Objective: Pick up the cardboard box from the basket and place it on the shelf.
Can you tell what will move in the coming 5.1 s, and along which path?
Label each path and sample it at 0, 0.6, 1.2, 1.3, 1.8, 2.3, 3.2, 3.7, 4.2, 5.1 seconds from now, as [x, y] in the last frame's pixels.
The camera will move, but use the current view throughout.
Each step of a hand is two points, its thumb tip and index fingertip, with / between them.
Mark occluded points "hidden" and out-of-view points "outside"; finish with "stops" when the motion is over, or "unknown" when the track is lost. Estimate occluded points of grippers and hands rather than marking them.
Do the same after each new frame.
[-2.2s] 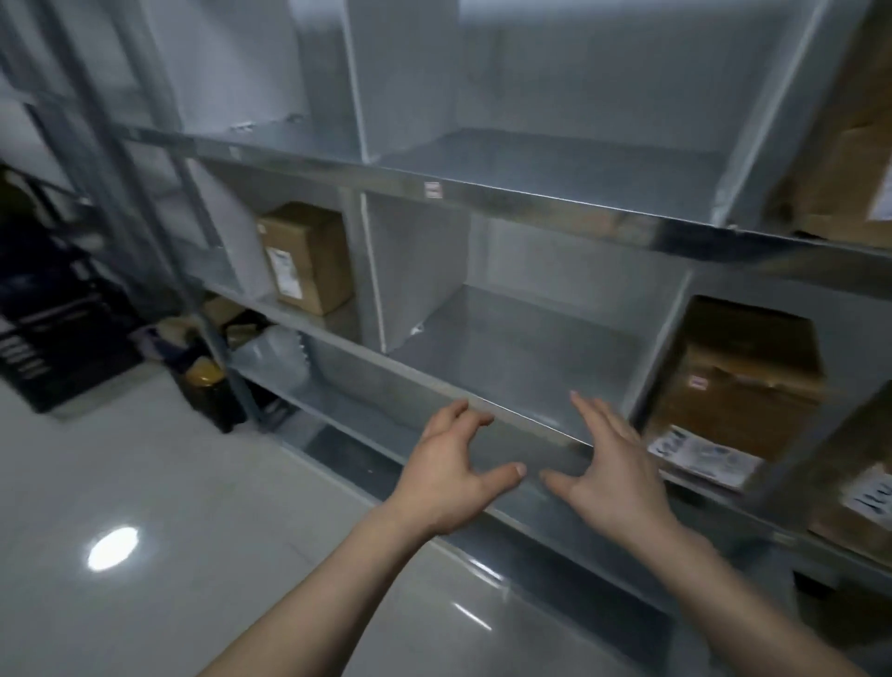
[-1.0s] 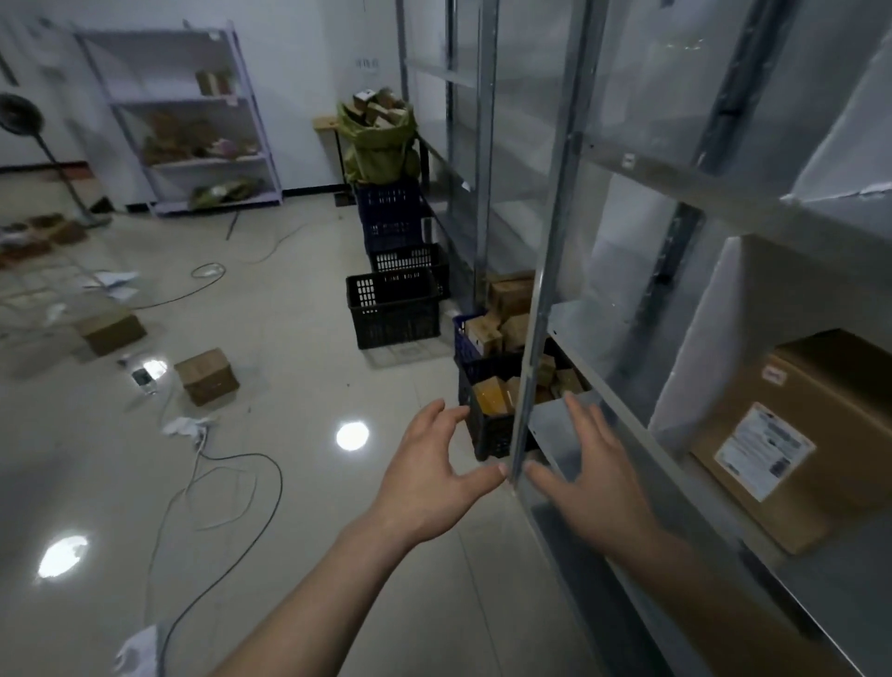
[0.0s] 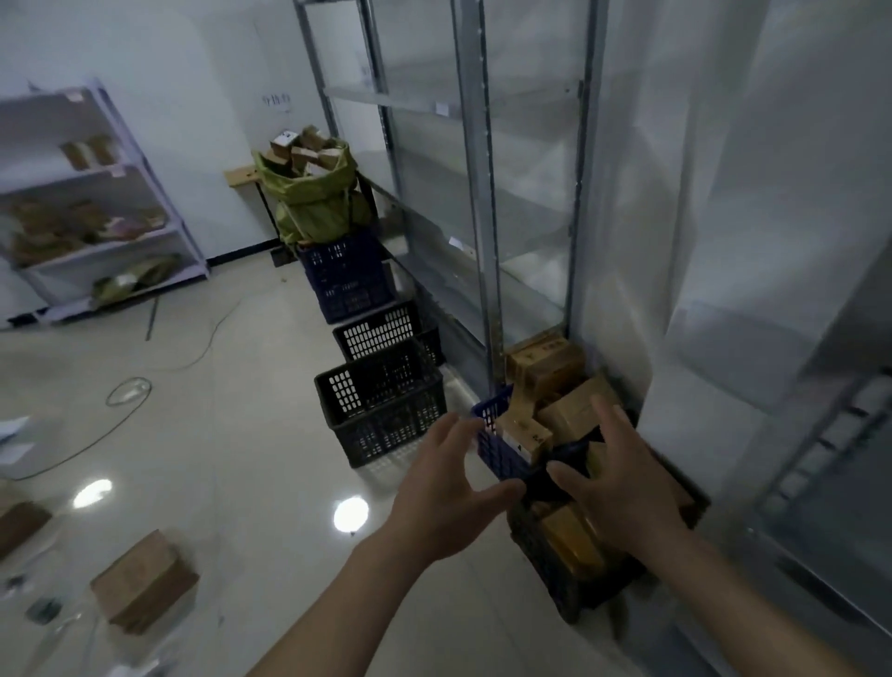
small cardboard box with oval logo and 2-2 sticker: [613, 469] [613, 469] [613, 469] [613, 469] [613, 469] [613, 469] [607, 511] [598, 518] [596, 498] [601, 387]
left hand: [521, 481]/[485, 412] [520, 342]/[515, 317] [574, 360]/[578, 343] [582, 364]/[585, 348] [607, 396]/[606, 386] [617, 441]/[600, 435] [600, 428]/[600, 452] [604, 455]/[599, 466] [598, 442]/[593, 447] [584, 327]/[583, 324]
right hand: [546, 461]/[593, 392] [562, 337]/[621, 321] [609, 386]/[661, 379] [614, 387]/[661, 379] [618, 398]/[646, 400] [619, 443]/[636, 446] [651, 474]/[624, 473] [621, 486]/[616, 484] [629, 450]/[614, 459] [610, 339]/[617, 344]

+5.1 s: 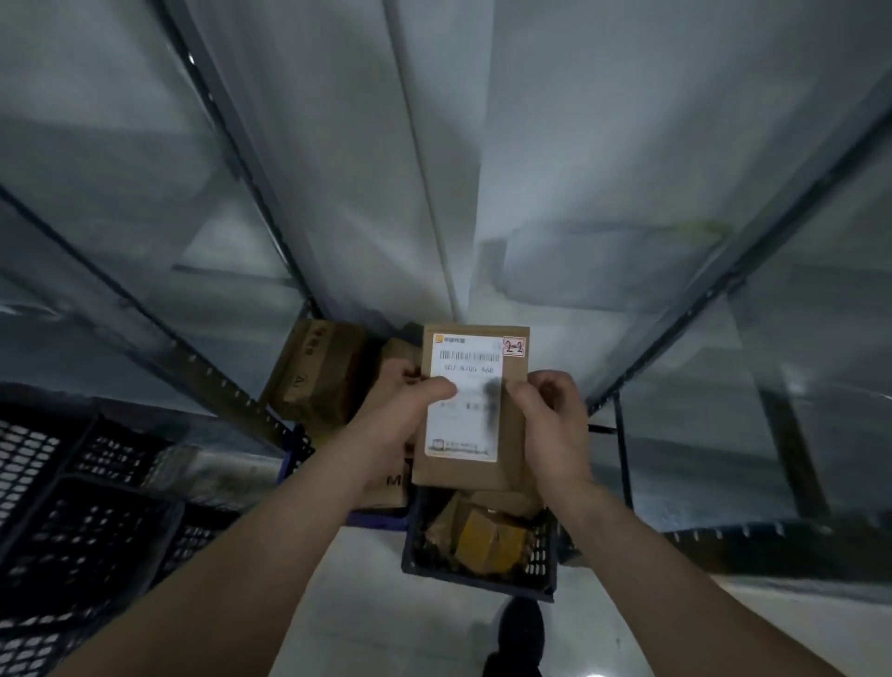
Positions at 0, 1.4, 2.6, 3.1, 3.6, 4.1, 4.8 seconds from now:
small cardboard box with oval logo and 2-2 sticker: [472, 408] hidden hidden hidden outside outside outside

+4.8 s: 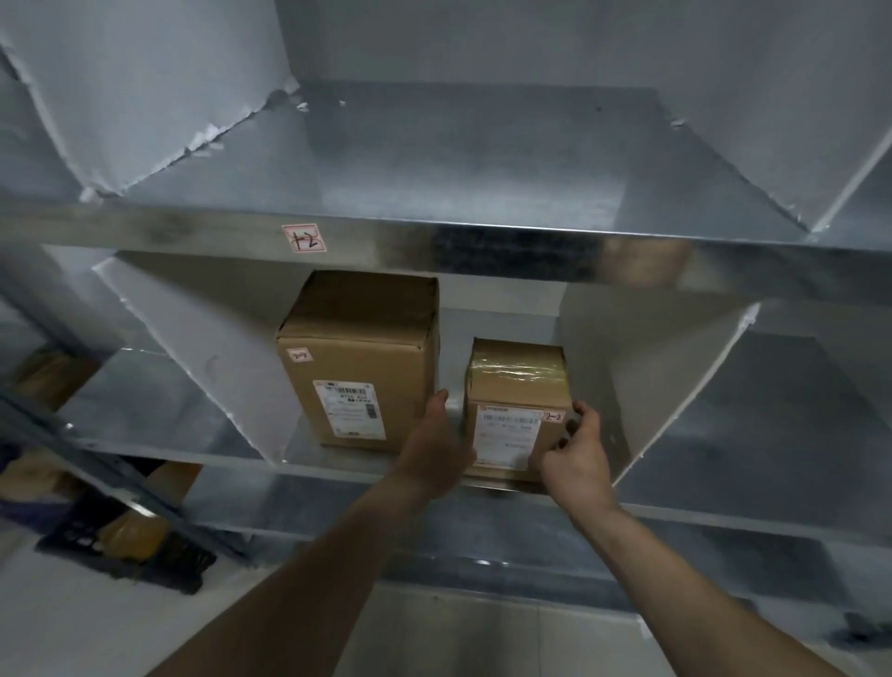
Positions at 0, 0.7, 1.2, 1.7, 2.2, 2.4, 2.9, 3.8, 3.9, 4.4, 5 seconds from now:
small cardboard box with oval logo and 2-2 sticker: [514, 413] [464, 442] hidden hidden hidden hidden hidden hidden hidden hidden hidden
left hand: [478, 433]/[458, 401] [236, 597]/[245, 525] outside outside outside outside outside [57, 425]/[66, 431] [77, 434]/[84, 441] [150, 466]/[150, 470] [130, 467]/[131, 475]
right hand: [526, 459]/[573, 403] [308, 565]/[366, 525] outside outside outside outside outside [98, 431]/[116, 444] [112, 442]/[120, 453] [163, 470]/[160, 478] [165, 466]/[171, 475]

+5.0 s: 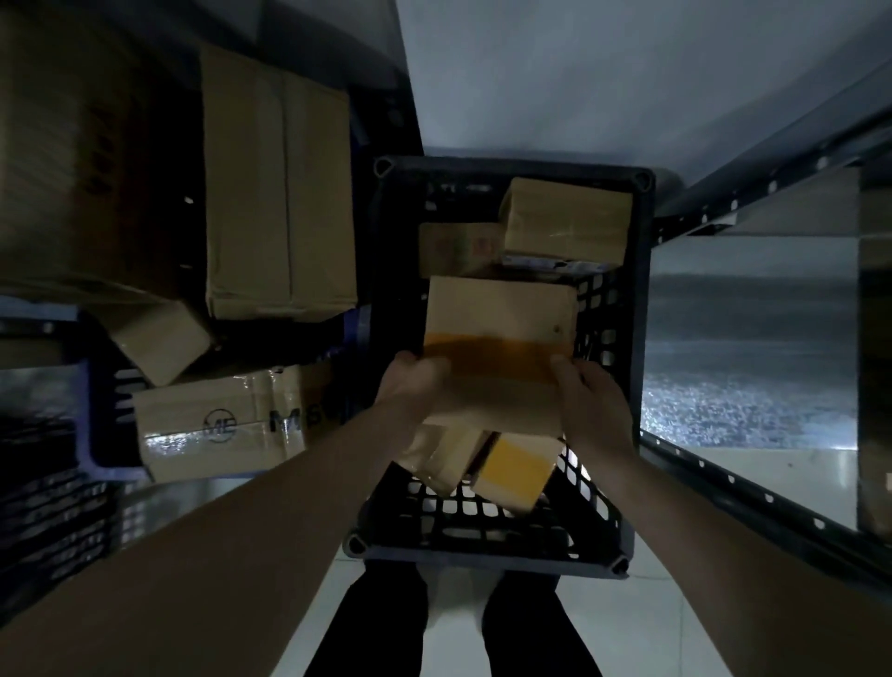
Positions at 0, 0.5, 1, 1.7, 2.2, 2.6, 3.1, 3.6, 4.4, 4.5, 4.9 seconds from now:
cardboard box with orange tape marked 4044: [499, 356] [508, 382] [487, 430] [496, 448] [485, 440] [484, 434] hidden hidden hidden hidden hidden
left hand: [453, 360]/[434, 363] [389, 305]/[434, 360] [440, 415]/[438, 405] [422, 430]/[406, 411] [428, 423]/[409, 408] [419, 440]/[369, 405] unknown
right hand: [558, 352]/[549, 360] [641, 336]/[577, 358] [561, 400]/[539, 414] [580, 400]/[546, 431] [540, 399]/[532, 391] [566, 397]/[544, 366] unknown

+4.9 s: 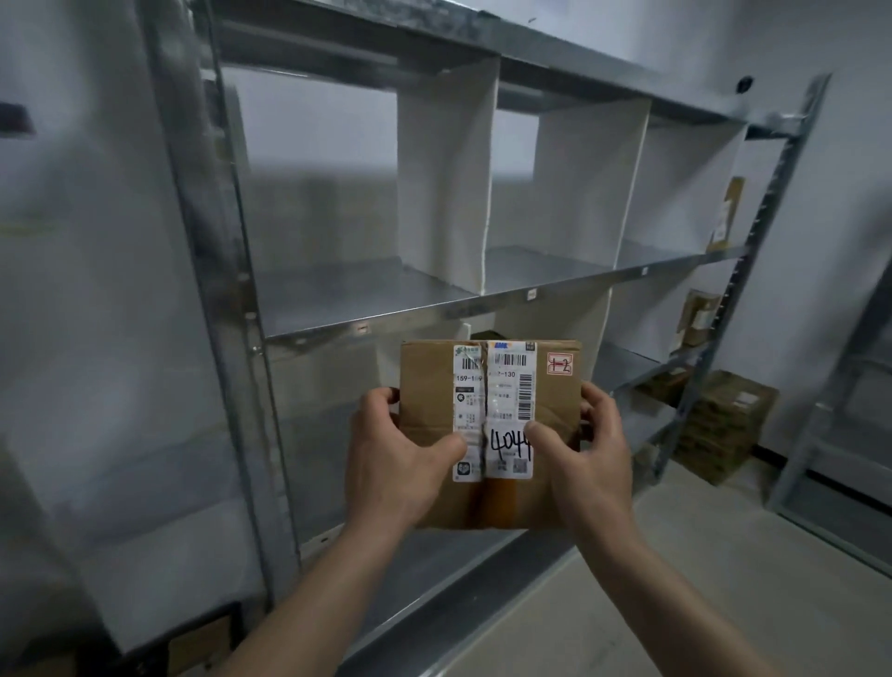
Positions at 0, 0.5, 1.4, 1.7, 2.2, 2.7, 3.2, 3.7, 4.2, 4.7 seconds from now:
cardboard box with orange tape marked 4044: [489, 433] [590, 318] [552, 237] [540, 237] [530, 236] [528, 235] [528, 235] hidden hidden hidden
left hand: [463, 434]/[404, 390] [573, 322]/[530, 290] [535, 253]/[519, 217] [522, 256]/[506, 217] [512, 259]/[495, 219] [538, 258]/[526, 207] [545, 297]/[514, 246] [369, 444]/[263, 407] [50, 653]/outside outside
right hand: [527, 428]/[566, 376] [614, 311]/[648, 278] [575, 229]/[568, 218] [550, 245]/[557, 221] [542, 244]/[547, 220] [559, 236]/[567, 219] [555, 265]/[558, 230] [410, 433]/[369, 354] [91, 575]/[77, 521] outside

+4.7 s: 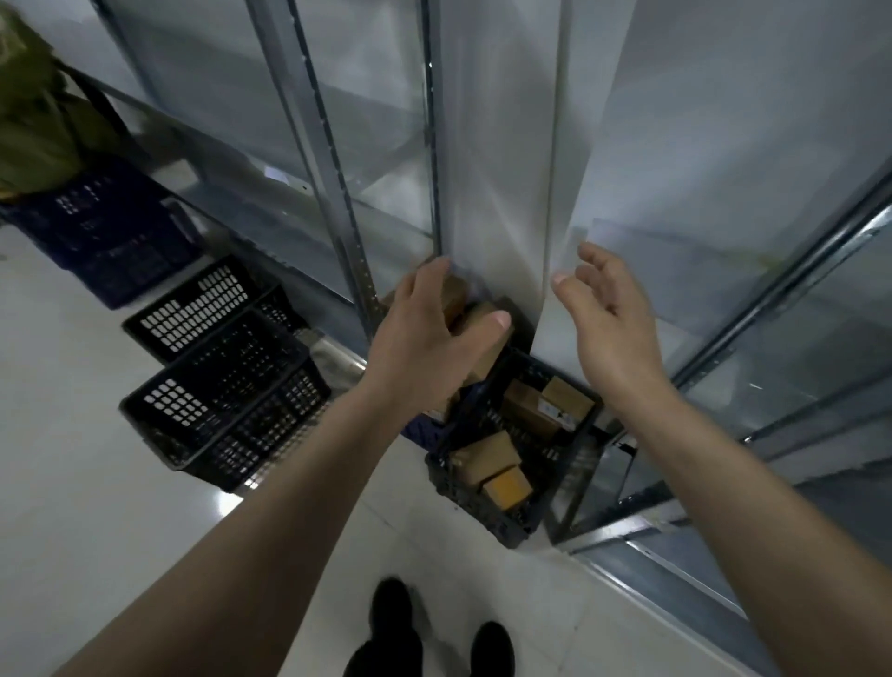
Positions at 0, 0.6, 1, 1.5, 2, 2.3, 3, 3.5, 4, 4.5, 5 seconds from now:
flat cardboard box with 1-1 sticker: [484, 458] [484, 458] [484, 458] [489, 453] [484, 475] [508, 459] [511, 471] [511, 490] [510, 468] [521, 365] [549, 247]
left hand: [501, 308]/[449, 248] [459, 299]/[447, 288] [475, 351]/[465, 352] [480, 415]/[467, 421] [477, 449]/[471, 457] [486, 421]/[474, 435] [491, 443]/[474, 425] [489, 442]/[483, 448] [494, 424]/[487, 423] [497, 315]/[491, 311] [518, 200]/[509, 191]
right hand: [555, 270]/[578, 239] [503, 285]/[522, 281] [508, 341]/[524, 344] [506, 404]/[517, 404] [497, 435]/[511, 435] [531, 412]/[530, 424] [544, 443]/[537, 437] [529, 434]/[540, 439] [524, 422]/[533, 429] [526, 326]/[543, 323] [576, 207]/[601, 186]

